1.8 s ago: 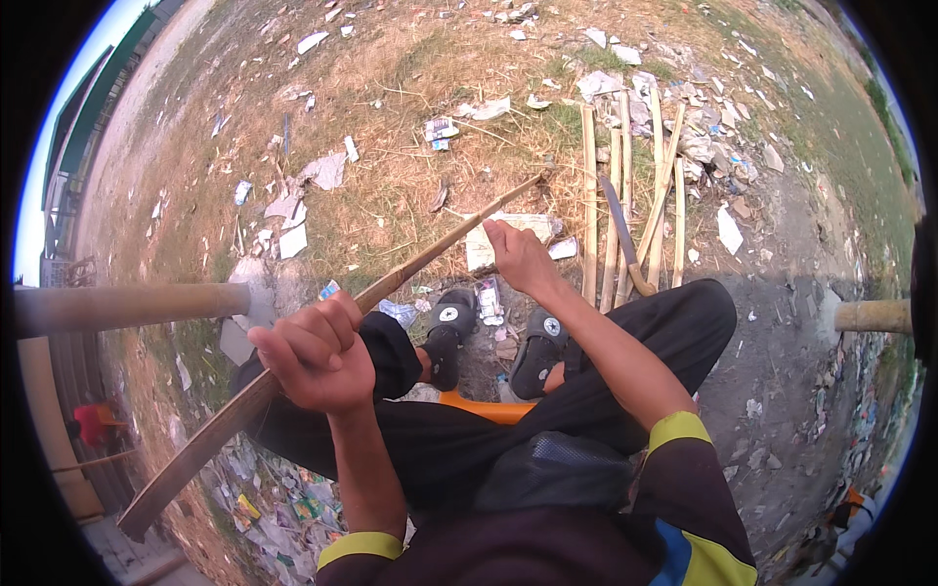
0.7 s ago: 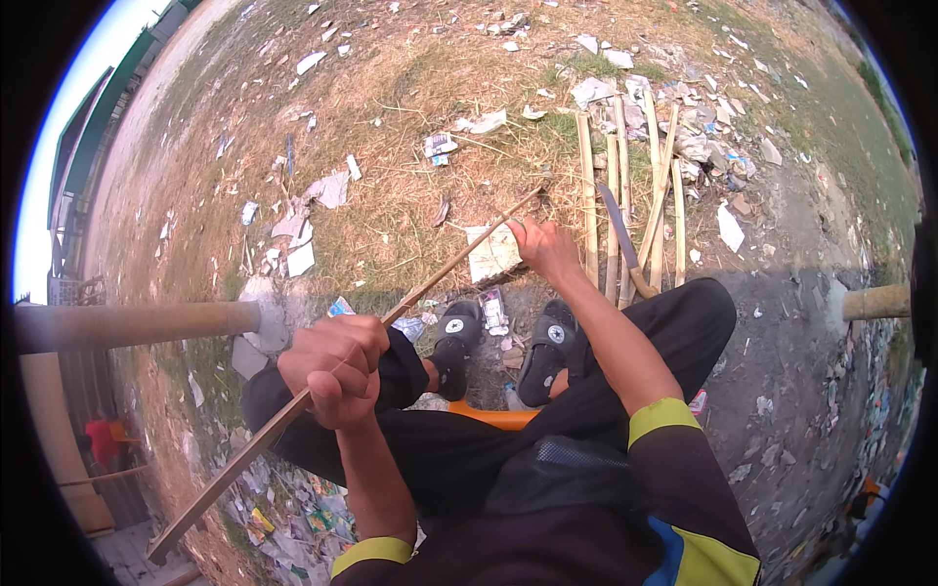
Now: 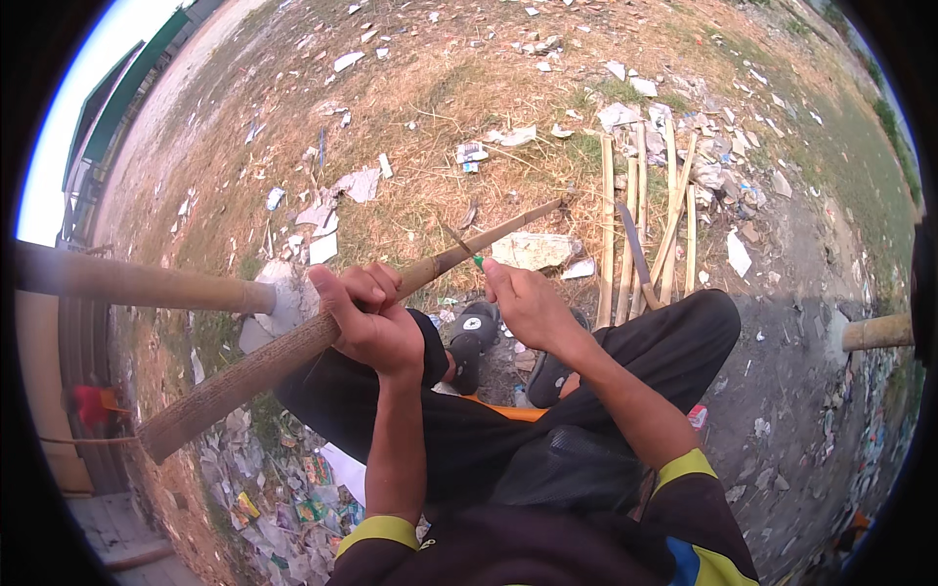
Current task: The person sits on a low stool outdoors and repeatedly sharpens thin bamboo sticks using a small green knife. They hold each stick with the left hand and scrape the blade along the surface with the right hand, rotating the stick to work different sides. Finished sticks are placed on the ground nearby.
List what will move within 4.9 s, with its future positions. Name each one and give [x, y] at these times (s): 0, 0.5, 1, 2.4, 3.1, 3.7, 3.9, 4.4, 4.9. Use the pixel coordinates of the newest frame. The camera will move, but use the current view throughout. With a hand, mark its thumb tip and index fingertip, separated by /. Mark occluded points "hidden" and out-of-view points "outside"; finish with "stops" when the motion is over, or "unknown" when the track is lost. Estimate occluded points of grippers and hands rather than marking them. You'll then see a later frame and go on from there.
long bamboo strip: [438, 265] [448, 262] [454, 271] [463, 282] [461, 267] [445, 263] [457, 274] [462, 277] [452, 278]
small green knife: [476, 259] [470, 264] [471, 278] [525, 235] [534, 229] [547, 202] [533, 220] [522, 229] [622, 215]
left hand: [307, 277]/[363, 307] [344, 278]/[379, 322] [368, 289]/[380, 331] [383, 297]/[389, 338] [354, 284]/[373, 335] [332, 266]/[361, 311] [373, 296]/[375, 335] [398, 304]/[391, 336] [380, 291]/[385, 335]
right hand: [491, 261]/[496, 294] [478, 270]/[486, 291] [482, 283]/[488, 297] [529, 239]/[539, 262] [538, 229]/[550, 237] [545, 207]/[560, 219] [539, 220]/[551, 232] [528, 231]/[546, 246] [602, 224]/[612, 233]

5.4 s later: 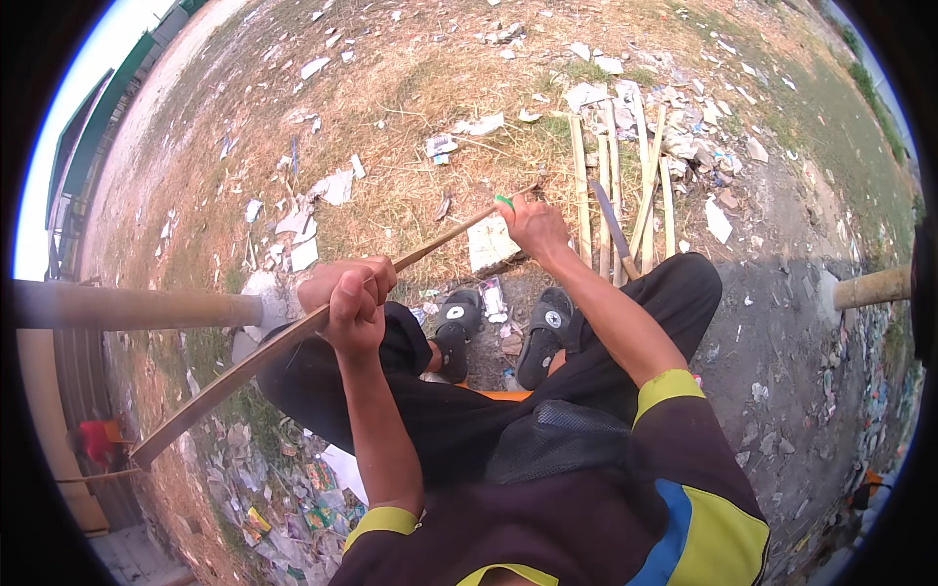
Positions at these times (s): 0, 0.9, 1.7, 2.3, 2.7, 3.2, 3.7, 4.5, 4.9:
long bamboo strip: [419, 253] [424, 259] [432, 258] [441, 249] [437, 242] [421, 246] [416, 241] [414, 246] [412, 249]
small green knife: [503, 201] [442, 255] [466, 268] [531, 241] [461, 250] [442, 261] [480, 228] [465, 233] [461, 240]
left hand: [356, 281]/[367, 317] [358, 285]/[366, 323] [371, 283]/[372, 321] [378, 261]/[382, 307] [348, 258]/[365, 304] [333, 256]/[356, 301] [308, 254]/[342, 299] [300, 257]/[335, 300] [304, 260]/[336, 307]
right hand: [514, 206]/[532, 221] [453, 258]/[470, 283] [469, 273]/[479, 296] [535, 238]/[546, 258] [470, 245]/[482, 276] [449, 268]/[460, 290] [478, 241]/[491, 260] [475, 237]/[489, 266] [467, 243]/[486, 274]

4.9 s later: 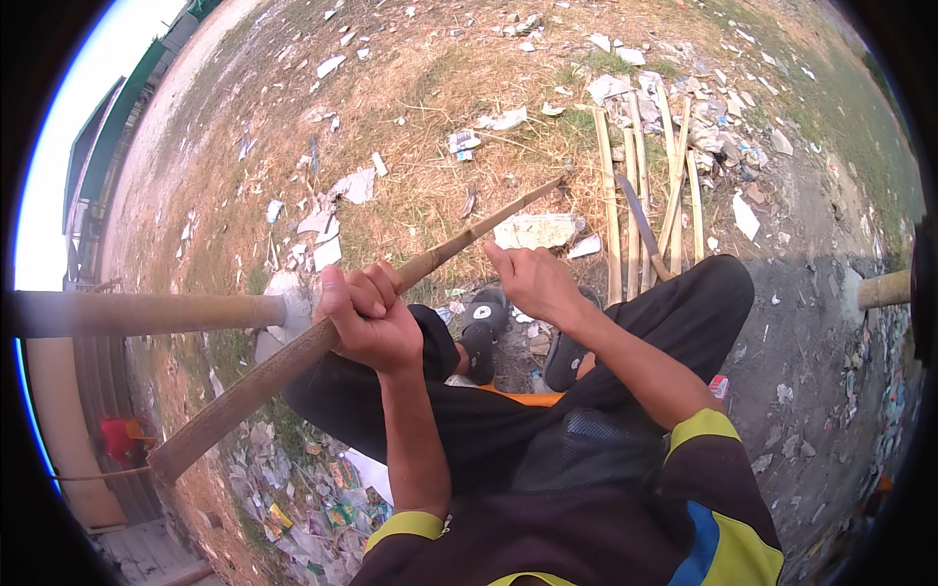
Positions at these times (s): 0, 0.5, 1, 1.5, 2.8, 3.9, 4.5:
long bamboo strip: [435, 258] [446, 253] [441, 256] [445, 253] [466, 271] [448, 260] [435, 255]
small green knife: [485, 243] [516, 217] [508, 219] [538, 211] [496, 262] [509, 231] [516, 219]
left hand: [321, 273]/[357, 320] [325, 268]/[358, 318] [322, 271]/[357, 321] [324, 271]/[357, 319] [412, 303]/[402, 334] [358, 272]/[377, 322] [328, 265]/[358, 312]
right hand: [492, 246]/[512, 277] [520, 222]/[536, 253] [517, 220]/[525, 251] [534, 211]/[552, 225] [503, 268]/[511, 292] [511, 246]/[515, 255] [517, 224]/[528, 253]

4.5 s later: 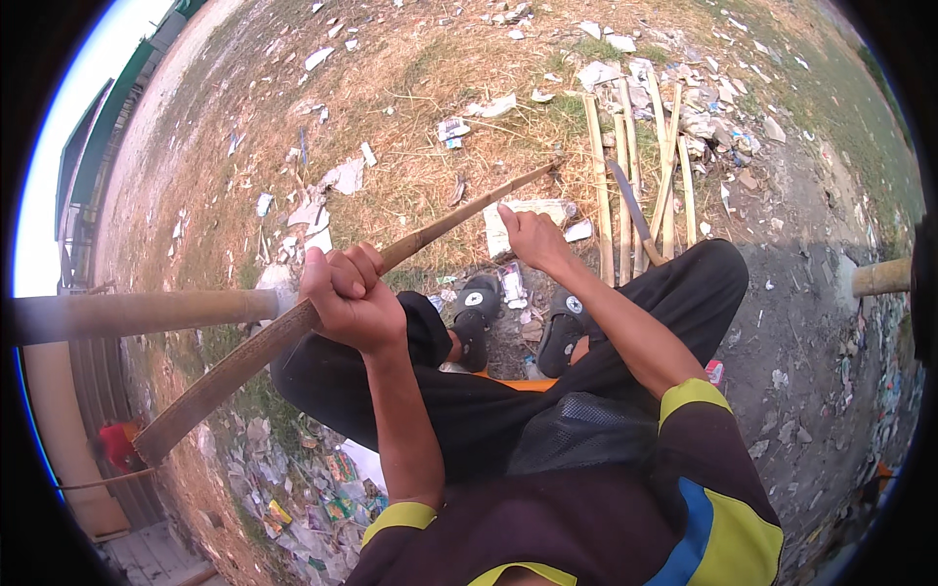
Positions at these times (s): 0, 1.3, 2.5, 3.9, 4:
long bamboo strip: [415, 242] [421, 238] [445, 256] [427, 248] [421, 244]
small green knife: [498, 205] [503, 199] [464, 245] [495, 219] [492, 211]
left hand: [309, 257]/[341, 302] [301, 256]/[326, 303] [373, 292]/[372, 323] [345, 276]/[351, 315] [340, 273]/[348, 313]
right hand: [499, 210]/[512, 239] [502, 198]/[514, 223] [471, 251]/[486, 285] [492, 226]/[507, 252] [492, 223]/[507, 250]

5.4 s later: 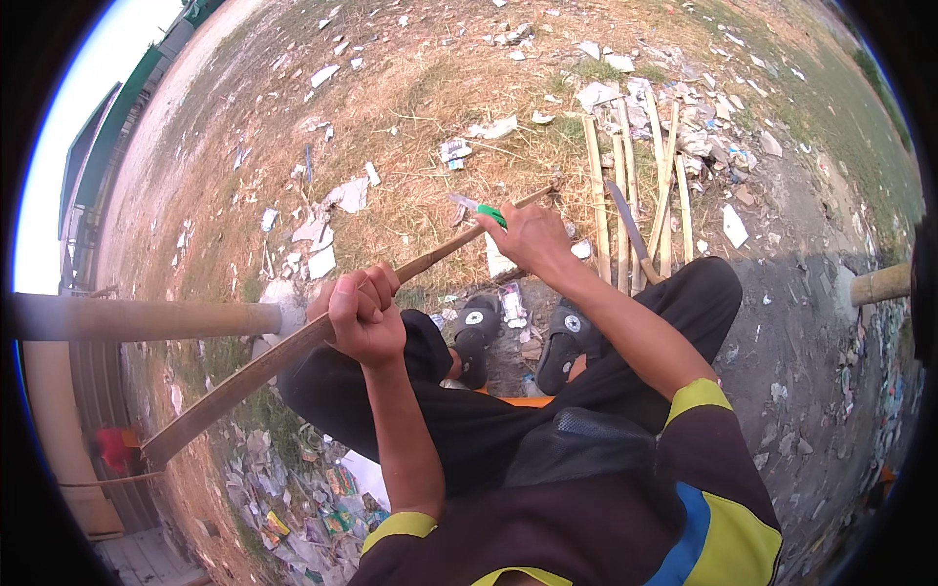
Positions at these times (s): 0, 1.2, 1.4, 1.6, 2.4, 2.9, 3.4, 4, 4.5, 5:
small green knife: [488, 212] [498, 229] [485, 244] [495, 234] [534, 223] [458, 261] [448, 264] [475, 252] [503, 226] [475, 256]
left hand: [339, 280]/[359, 322] [356, 288]/[365, 326] [359, 290]/[365, 327] [358, 290]/[365, 326] [353, 287]/[362, 327] [326, 276]/[351, 319] [331, 278]/[349, 322] [332, 280]/[352, 324] [326, 281]/[349, 325] [322, 288]/[345, 329]
right hand: [486, 219]/[516, 237] [497, 241]/[512, 269] [499, 238]/[514, 267] [503, 236]/[517, 264] [526, 221]/[541, 241] [462, 266]/[480, 296] [454, 266]/[473, 292] [482, 248]/[495, 274] [503, 233]/[513, 258] [482, 247]/[495, 275]

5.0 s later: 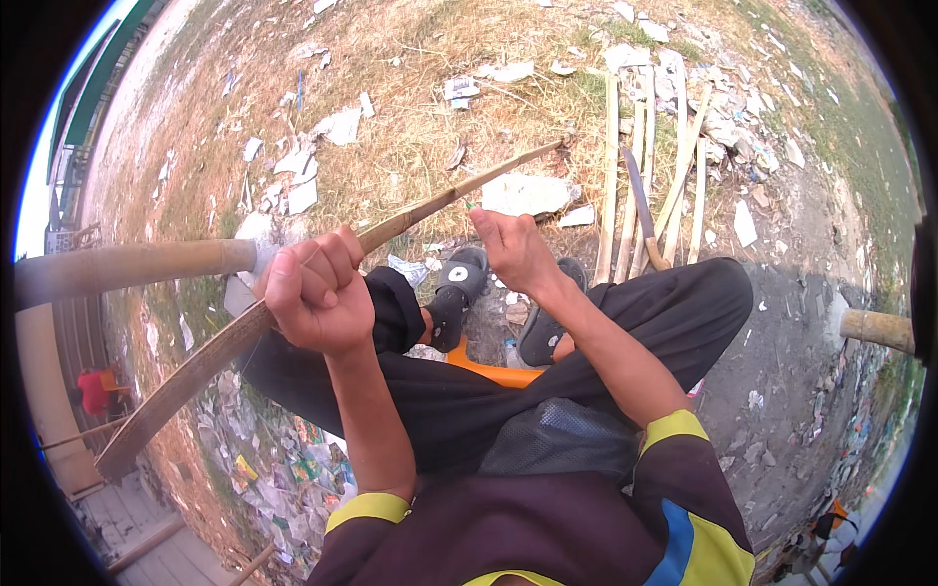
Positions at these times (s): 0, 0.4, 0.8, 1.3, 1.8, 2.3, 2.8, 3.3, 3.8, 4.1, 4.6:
long bamboo strip: [410, 218] [414, 223] [390, 222] [376, 225] [279, 237] [230, 153] [374, 73] [263, 152] [322, 255] [374, 248] [376, 263]
small green knife: [472, 211] [548, 183] [543, 186] [462, 217] [485, 195] [396, 178] [527, 228] [560, 197] [554, 197] [503, 239] [491, 230]
left hand: [276, 254]/[306, 303] [298, 250]/[319, 295] [282, 229]/[313, 275] [259, 226]/[298, 264] [135, 365]/[202, 350] [375, 176]/[328, 193] [157, 67]/[145, 78] [60, 176]/[101, 152] [138, 334]/[241, 297] [225, 284]/[312, 285] [293, 270]/[310, 319]
right hand: [482, 203]/[492, 234] [539, 181]/[550, 207] [534, 186]/[551, 201] [459, 225]/[471, 233] [461, 201]/[455, 222] [396, 218]/[373, 241] [497, 249]/[491, 238] [539, 204]/[551, 181] [548, 216]/[548, 206] [505, 256]/[515, 254] [491, 245]/[504, 241]

